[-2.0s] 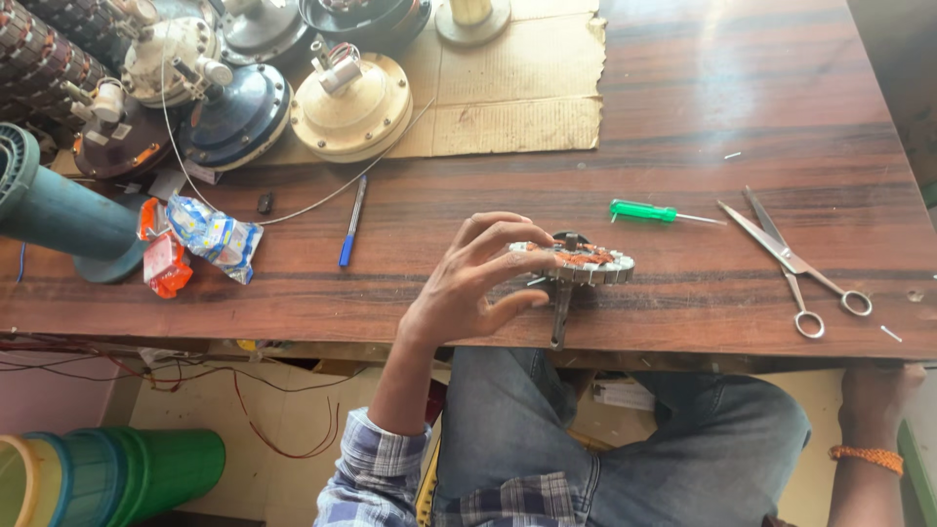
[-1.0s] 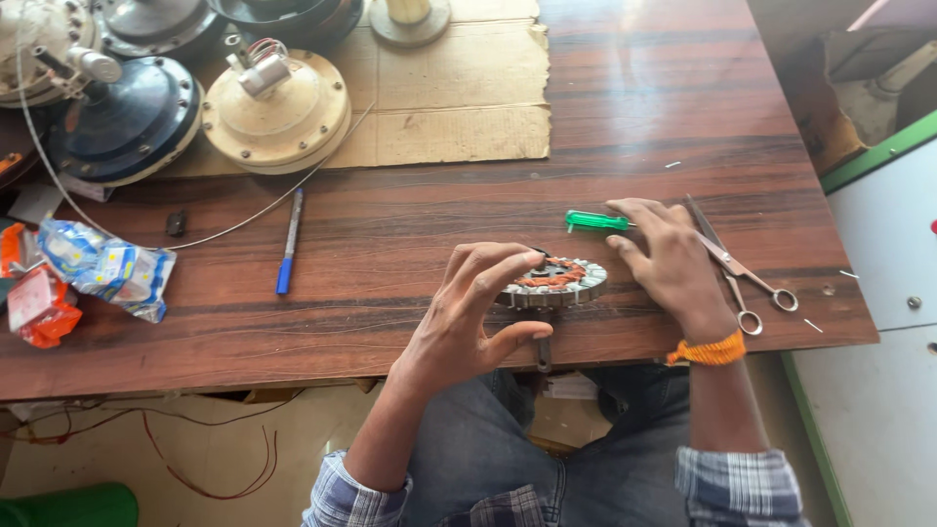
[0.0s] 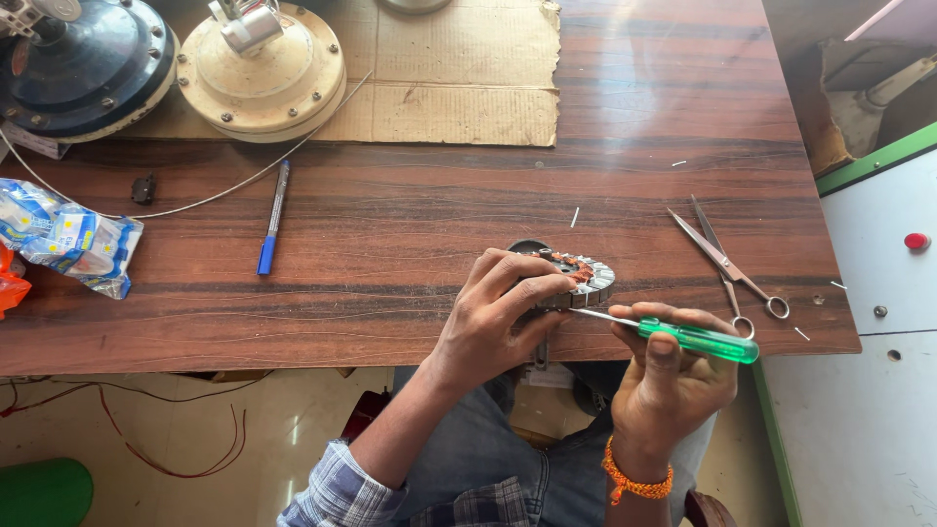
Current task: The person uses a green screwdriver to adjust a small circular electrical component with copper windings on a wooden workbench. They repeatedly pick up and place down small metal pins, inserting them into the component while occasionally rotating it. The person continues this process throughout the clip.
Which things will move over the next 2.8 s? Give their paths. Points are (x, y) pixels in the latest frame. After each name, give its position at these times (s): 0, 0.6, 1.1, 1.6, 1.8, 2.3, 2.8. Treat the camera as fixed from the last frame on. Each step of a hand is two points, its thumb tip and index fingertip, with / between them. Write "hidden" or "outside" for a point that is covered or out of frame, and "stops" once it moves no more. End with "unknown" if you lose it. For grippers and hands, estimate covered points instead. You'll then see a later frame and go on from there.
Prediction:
green-handled screwdriver: (662, 332) (655, 353) (694, 320) (646, 296) (639, 295) (645, 293) (623, 294)
left hand: (565, 318)/(567, 281) (571, 312)/(573, 273) (577, 310)/(578, 247) (567, 308)/(572, 266) (567, 310)/(573, 269) (574, 309)/(579, 270) (573, 310)/(572, 277)
right hand: (662, 331)/(686, 306) (620, 350)/(631, 322) (673, 328)/(675, 296) (630, 299)/(637, 277) (618, 303)/(620, 276) (595, 289)/(604, 274) (577, 293)/(584, 275)

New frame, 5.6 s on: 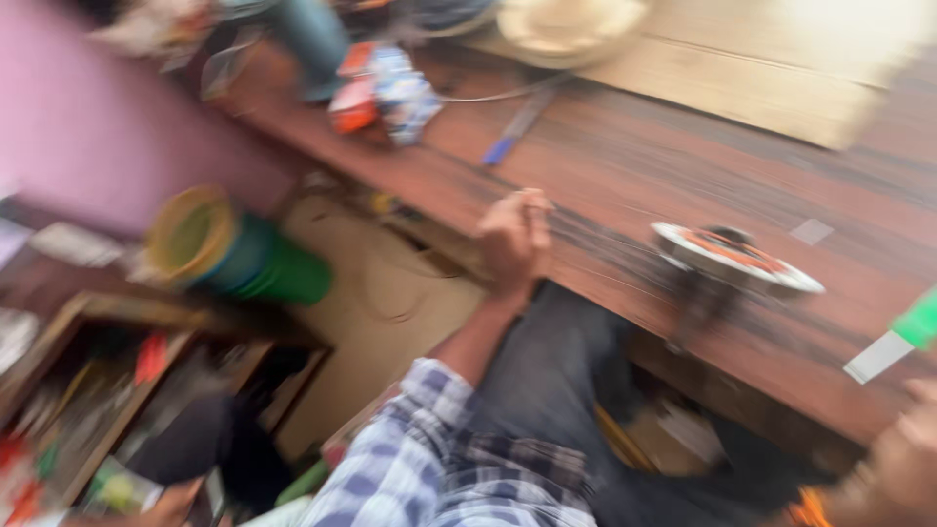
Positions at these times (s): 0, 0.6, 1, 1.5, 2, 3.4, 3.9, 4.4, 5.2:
left hand: (533, 198)/(541, 202) (541, 222)/(545, 235) (487, 505)/(505, 501) (504, 482)/(533, 478) (496, 473)/(536, 463) unknown
right hand: (930, 382)/(926, 376) outside (935, 373)/(932, 379) (925, 374)/(926, 378) outside unknown

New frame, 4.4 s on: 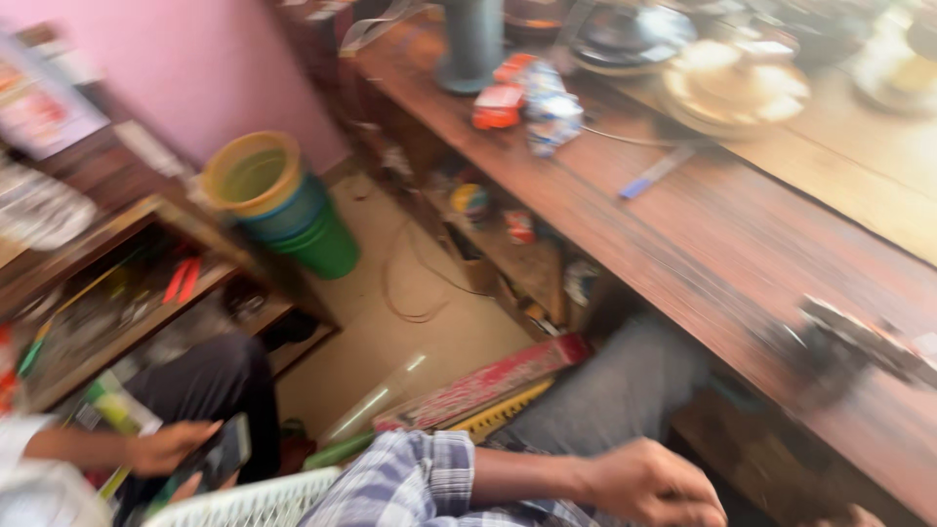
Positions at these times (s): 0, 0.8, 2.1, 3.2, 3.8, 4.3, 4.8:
round stator with copper windings: (867, 344) (867, 344) (867, 344) (884, 343) (870, 351) (842, 374) (864, 351)
left hand: (704, 520)/(701, 513) (766, 380)/(770, 375) (855, 392)/(858, 384) (889, 393)/(909, 348) (851, 383)/outside (816, 408)/(875, 418) (844, 356)/(935, 360)
right hand: (855, 501)/(850, 501) (847, 384)/(858, 387) (899, 420)/(911, 413) (936, 351)/outside (884, 406)/(889, 394) (830, 433)/(836, 424) (836, 389)/(850, 384)

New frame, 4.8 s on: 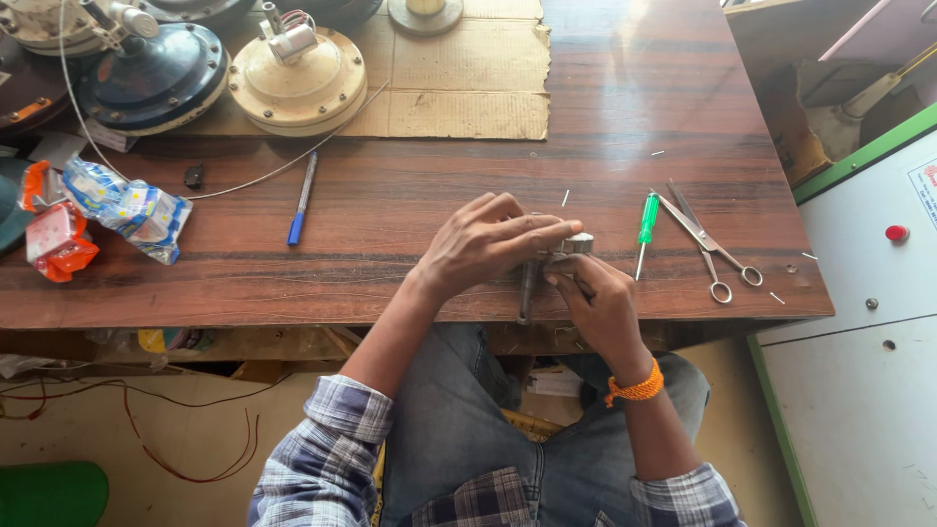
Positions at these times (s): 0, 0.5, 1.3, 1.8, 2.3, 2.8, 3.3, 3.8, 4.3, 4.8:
round stator with copper windings: (545, 240) (539, 229) (527, 221) (543, 229) (542, 229) (541, 230) (537, 223) (527, 221) (542, 227) (541, 228)
left hand: (538, 251)/(577, 223) (517, 248)/(561, 236) (538, 244)/(534, 248) (558, 253)/(561, 183) (548, 250)/(561, 200) (547, 248)/(559, 212) (539, 264)/(548, 252) (534, 239)/(528, 244) (551, 251)/(553, 175) (543, 251)/(566, 197)
right hand: (552, 275)/(556, 265) (557, 264)/(546, 246) (547, 197)/(548, 190) (584, 202)/(586, 200) (578, 235)/(582, 228) (563, 250)/(561, 241) (557, 279)/(559, 271) (550, 203)/(550, 195) (565, 197)/(569, 192) (573, 243)/(575, 239)

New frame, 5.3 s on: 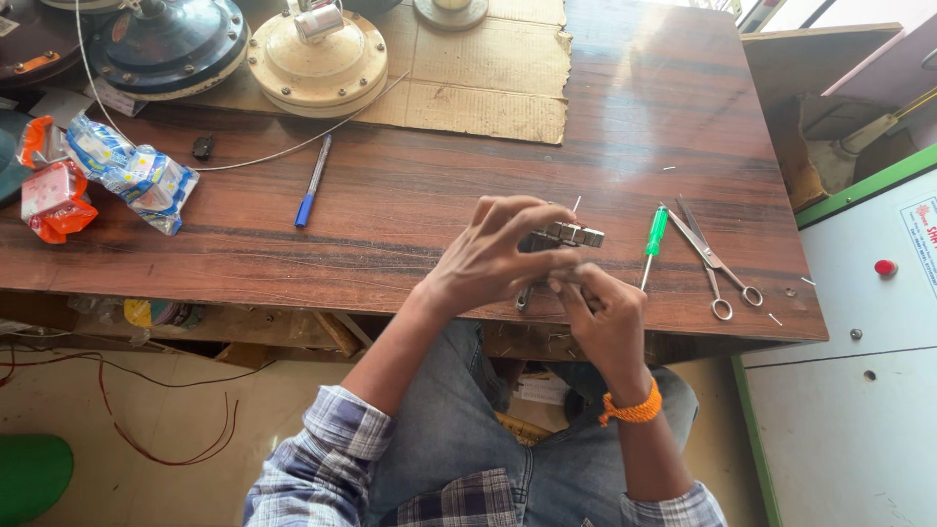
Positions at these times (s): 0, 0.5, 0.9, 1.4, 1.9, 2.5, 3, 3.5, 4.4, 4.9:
round stator with copper windings: (555, 233) (538, 223) (555, 229) (556, 229) (559, 229) (550, 226) (543, 222) (562, 231) (553, 215) (546, 212)
left hand: (547, 269)/(569, 259) (543, 248)/(538, 247) (562, 258)/(562, 213) (564, 248)/(559, 156) (558, 244)/(577, 196) (553, 273)/(554, 264) (551, 244)/(550, 243) (567, 253)/(586, 199) (556, 240)/(583, 209) (561, 260)/(574, 246)
right hand: (555, 279)/(556, 275) (561, 203)/(565, 200) (576, 198)/(575, 191) (589, 231)/(592, 227) (574, 254)/(572, 247) (586, 287)/(589, 278) (573, 205)/(571, 199) (591, 205)/(593, 201) (568, 256)/(569, 252) (587, 277)/(590, 275)

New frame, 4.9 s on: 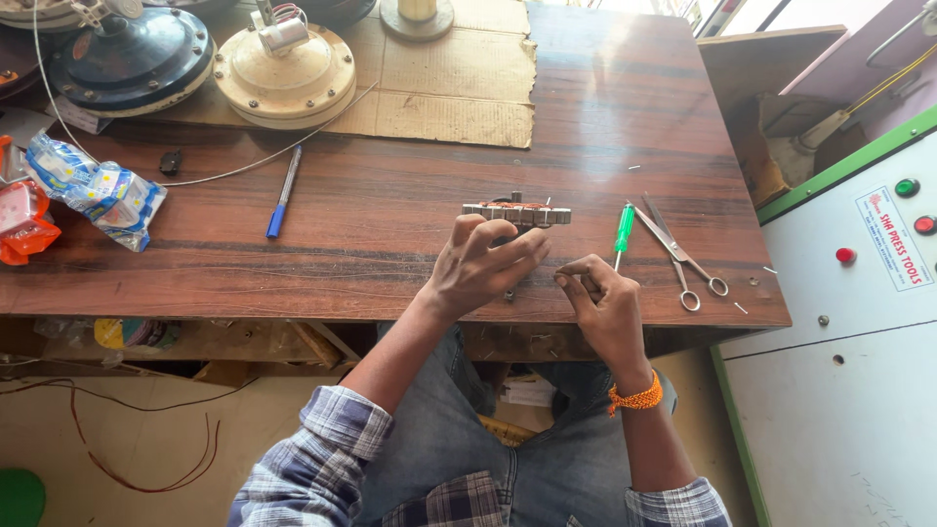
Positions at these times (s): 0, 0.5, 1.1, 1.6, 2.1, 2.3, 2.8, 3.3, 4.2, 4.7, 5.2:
left hand: (533, 260)/(545, 246) (529, 257)/(536, 249) (522, 238)/(525, 237) (547, 237)/(559, 190) (528, 236)/(555, 193) (525, 236)/(552, 200) (519, 257)/(527, 248) (522, 234)/(519, 234) (536, 235)/(540, 171) (529, 257)/(534, 245) (522, 231)/(518, 230)
right hand: (560, 275)/(562, 274) (575, 281)/(576, 270) (536, 185)/(536, 182) (553, 181)/(553, 180) (564, 228)/(567, 224) (546, 241)/(542, 233) (544, 275)/(547, 268) (536, 188)/(537, 183) (554, 234)/(559, 230) (545, 278)/(546, 273) (531, 186)/(532, 184)

